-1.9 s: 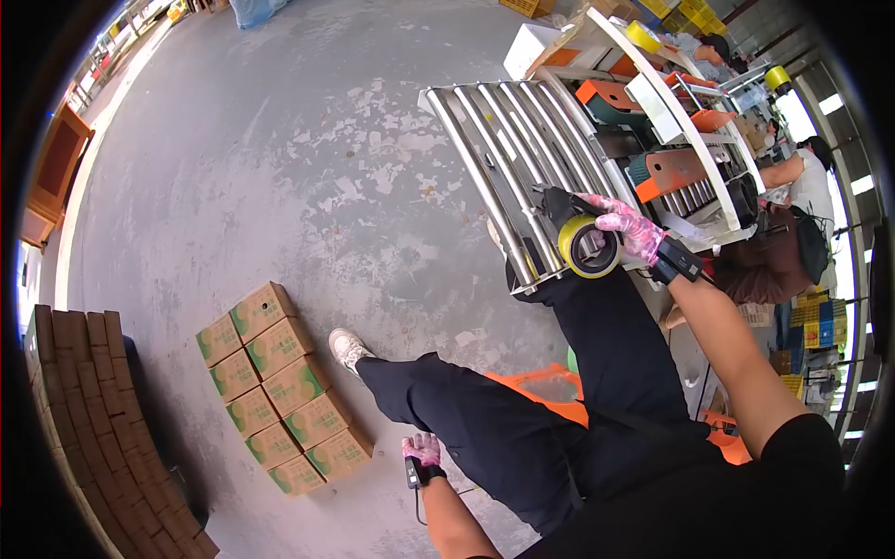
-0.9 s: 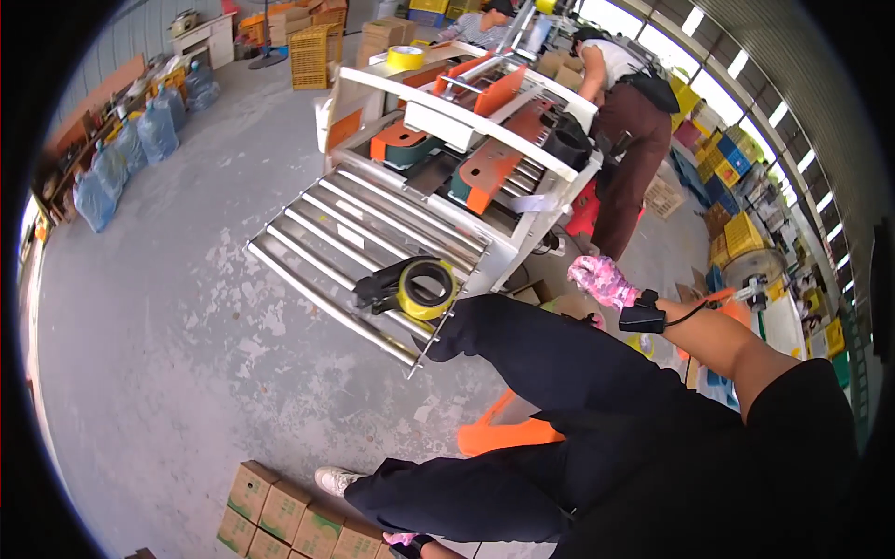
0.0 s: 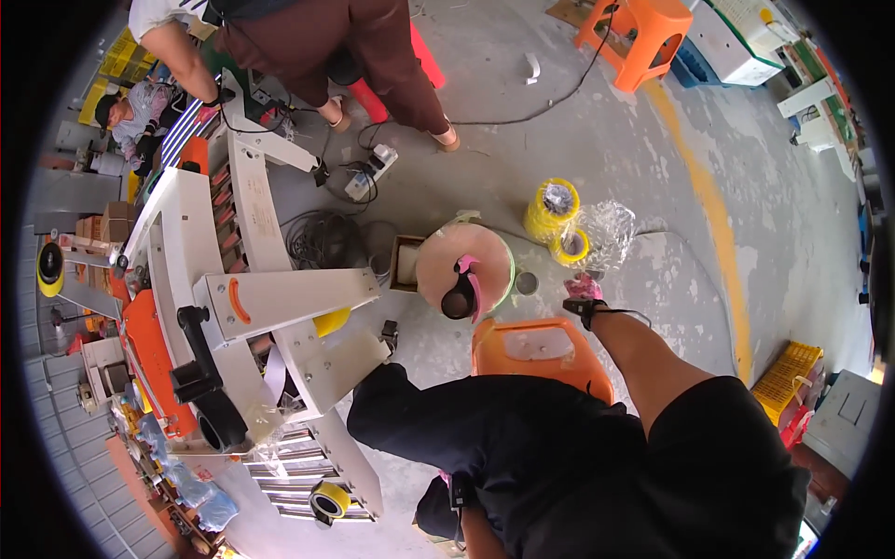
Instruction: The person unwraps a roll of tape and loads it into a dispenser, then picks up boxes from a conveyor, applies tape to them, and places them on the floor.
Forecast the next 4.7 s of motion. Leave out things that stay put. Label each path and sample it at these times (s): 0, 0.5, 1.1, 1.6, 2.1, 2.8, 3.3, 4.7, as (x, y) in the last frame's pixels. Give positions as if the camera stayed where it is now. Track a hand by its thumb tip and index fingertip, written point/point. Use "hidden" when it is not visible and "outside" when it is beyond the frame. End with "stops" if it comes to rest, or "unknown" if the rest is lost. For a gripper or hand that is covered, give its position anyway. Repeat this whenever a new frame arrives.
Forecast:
clear plastic wrap: (607, 231) (605, 226) (588, 462) outside outside (421, 386) (443, 474) (402, 500)
yellow tape roll: (565, 252) (565, 252) (574, 361) (396, 514) (411, 514) (427, 513) (457, 493) outside
yellow tape roll: (571, 243) (571, 243) (574, 346) (386, 513) (398, 509) (409, 504) (435, 491) (453, 558)
left hand: (431, 475)/(438, 468) (436, 477)/(439, 470) (439, 451)/(397, 441) (442, 488)/(421, 475) (421, 515)/(415, 497) (416, 532)/(396, 524) (459, 552)/(417, 546) outside/(429, 549)
right hand: (566, 284)/(575, 280) (604, 237)/(606, 206) (595, 326)/(576, 295) outside outside (436, 521)/(397, 534) (401, 492)/(401, 478) (426, 481)/(420, 476)

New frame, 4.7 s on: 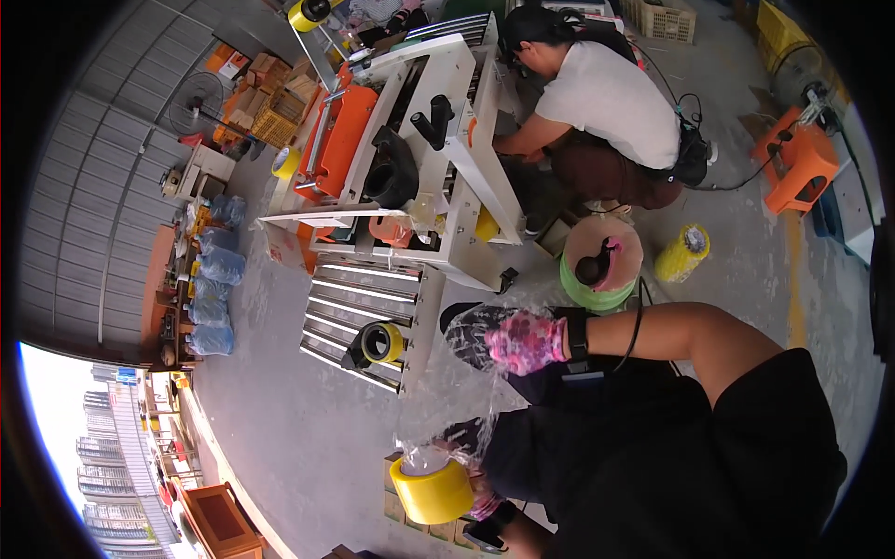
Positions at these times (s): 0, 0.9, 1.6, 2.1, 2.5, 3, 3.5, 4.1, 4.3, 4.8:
clear plastic wrap: (461, 375) (443, 408) (443, 415) (338, 402) (235, 328) (162, 133) (279, 152) hidden hidden hidden
yellow tape roll: (435, 502) (471, 511) (398, 505) (344, 462) (291, 413) (289, 381) (314, 382) (300, 369) (358, 420) (496, 419)
yellow tape roll: (429, 482) (450, 509) (359, 486) (304, 454) (250, 379) (264, 339) (286, 341) (248, 335) (304, 382) (417, 309)
left hand: (431, 471)/(428, 448) (459, 491)/(455, 459) (405, 491)/(404, 467) (342, 453)/(350, 432) (292, 392)/(304, 375) (293, 361)/(311, 349) (316, 363)/(329, 347) (340, 372)/(344, 365) (376, 419)/(381, 412) (474, 430)/(482, 418)
right hand: (509, 360)/(507, 352) (446, 383)/(428, 383) (394, 406)/(385, 399) (294, 411)/(299, 404) (187, 299)/(189, 300) (174, 100)/(171, 77) (288, 110)/(285, 101) (252, 351)/(264, 321) (327, 382)/(347, 376) (446, 282)/(440, 290)

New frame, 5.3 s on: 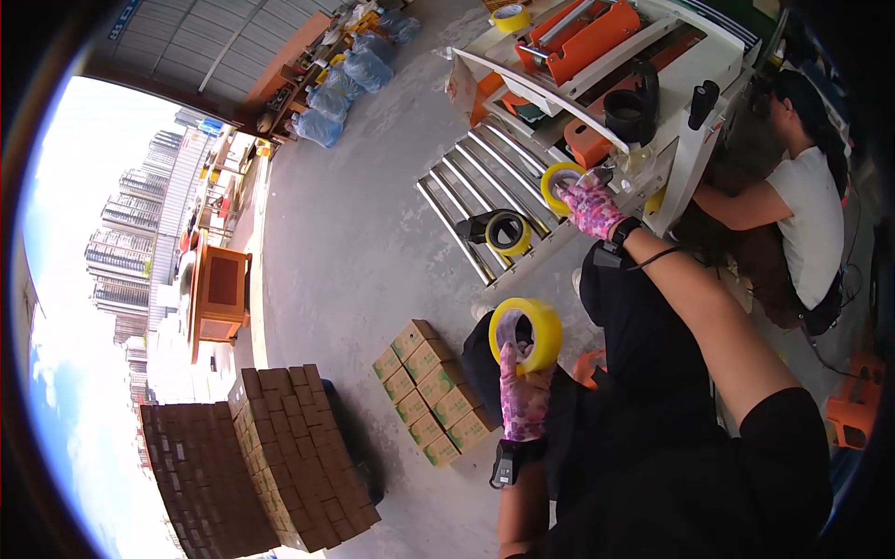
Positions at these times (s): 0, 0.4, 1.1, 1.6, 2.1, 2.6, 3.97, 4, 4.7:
yellow tape roll: (524, 335) (543, 307) (552, 299) (550, 302) (547, 304) (545, 304) (544, 315) (544, 314) (538, 318)
left hand: (510, 352)/(527, 341) (499, 330)/(523, 318) (575, 336)/(564, 309) (583, 352)/(569, 328) (570, 349)/(565, 330) (581, 343)/(567, 319) (572, 350)/(568, 330) stops
right hand: (570, 215)/(560, 191) (562, 304)/(550, 280) (573, 296)/(550, 301) (578, 322)/(564, 285) (587, 289)/(569, 289) (577, 312)/(565, 299) (562, 302)/(555, 308) (563, 305)/(554, 310) (562, 339)/(547, 309)

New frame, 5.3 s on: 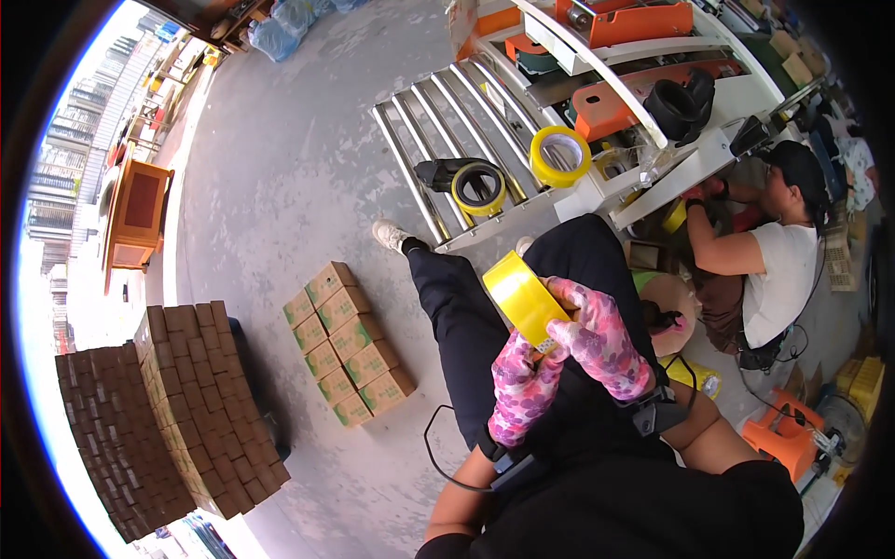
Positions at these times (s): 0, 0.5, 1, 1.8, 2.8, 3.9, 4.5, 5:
yellow tape roll: (527, 300) (532, 299) (529, 297) (524, 304) (533, 298) (579, 269) (563, 267) (553, 272)
left hand: (564, 348)/(554, 324) (568, 341)/(557, 319) (565, 342)/(552, 320) (562, 344)/(549, 325) (569, 338)/(558, 321) (603, 322)/(596, 299) (594, 316)/(582, 295) (586, 321)/(573, 303)
right hand: (551, 329)/(533, 283) (556, 317)/(538, 283) (564, 320)/(539, 283) (554, 312)/(527, 288) (569, 303)/(539, 281) (621, 281)/(588, 255) (604, 288)/(580, 241) (606, 293)/(600, 276)

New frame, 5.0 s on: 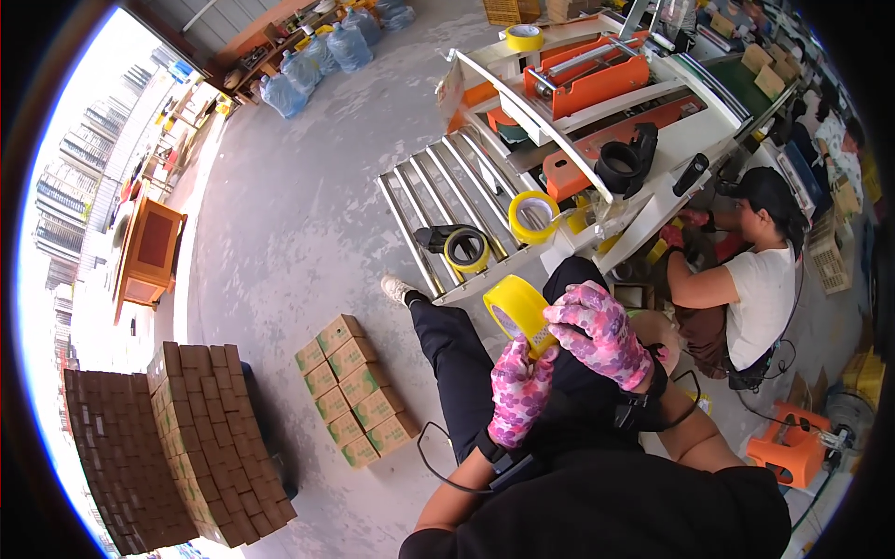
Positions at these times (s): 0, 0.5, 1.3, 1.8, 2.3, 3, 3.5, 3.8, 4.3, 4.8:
yellow tape roll: (520, 313) (521, 312) (515, 317) (513, 314) (511, 317) (512, 310) (523, 308) (524, 309) (554, 317) (661, 264)
left hand: (552, 351)/(542, 338) (549, 350)/(541, 338) (546, 352)/(534, 339) (539, 343)/(528, 330) (550, 340)/(531, 335) (550, 338)/(529, 325) (563, 341)/(535, 314) (558, 336)/(532, 304) (572, 340)/(559, 316) (619, 193)/(630, 168)
right hand: (560, 325)/(551, 312) (564, 315)/(561, 307) (556, 316)/(551, 308) (558, 322)/(561, 276) (551, 320)/(554, 315) (552, 329)/(552, 323) (552, 328)/(555, 325) (559, 342)/(562, 337) (587, 321)/(586, 316) (681, 258)/(679, 254)

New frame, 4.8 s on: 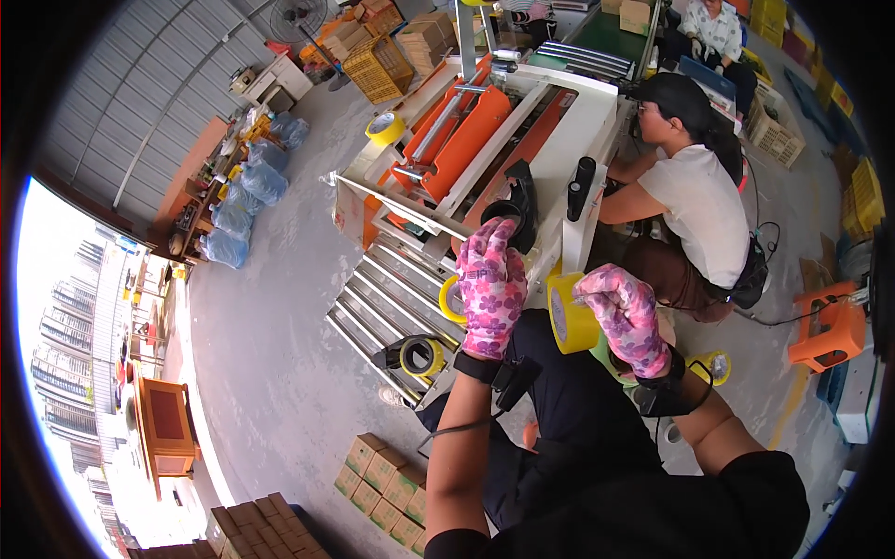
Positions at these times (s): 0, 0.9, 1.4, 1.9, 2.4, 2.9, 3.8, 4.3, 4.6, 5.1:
yellow tape roll: (573, 312) (503, 368) (530, 369) (493, 452) (456, 420) (458, 406) (460, 383) (450, 421) (437, 406) hidden
black tape dispenser: (512, 208) (515, 211) (535, 241) (505, 368) (498, 370) (476, 370) (490, 400) (477, 422) (467, 418) (475, 407)
left hand: (512, 257)/(509, 230) (478, 338)/(486, 333) (513, 345)/(515, 334) (478, 429)/(488, 426) (425, 415)/(429, 401) (454, 397)/(436, 385) (427, 389)/(426, 378) (439, 416)/(436, 413) (422, 417)/(422, 410) (463, 419)/(462, 410)
right hand: (591, 294)/(589, 291) (529, 207)/(547, 209) (540, 254)/(546, 237) (537, 364)/(518, 351) (502, 394)/(527, 341) (482, 411)/(492, 364) (493, 422)/(502, 365) (489, 448)/(476, 381) (479, 446)/(472, 383) (486, 434)/(476, 382)

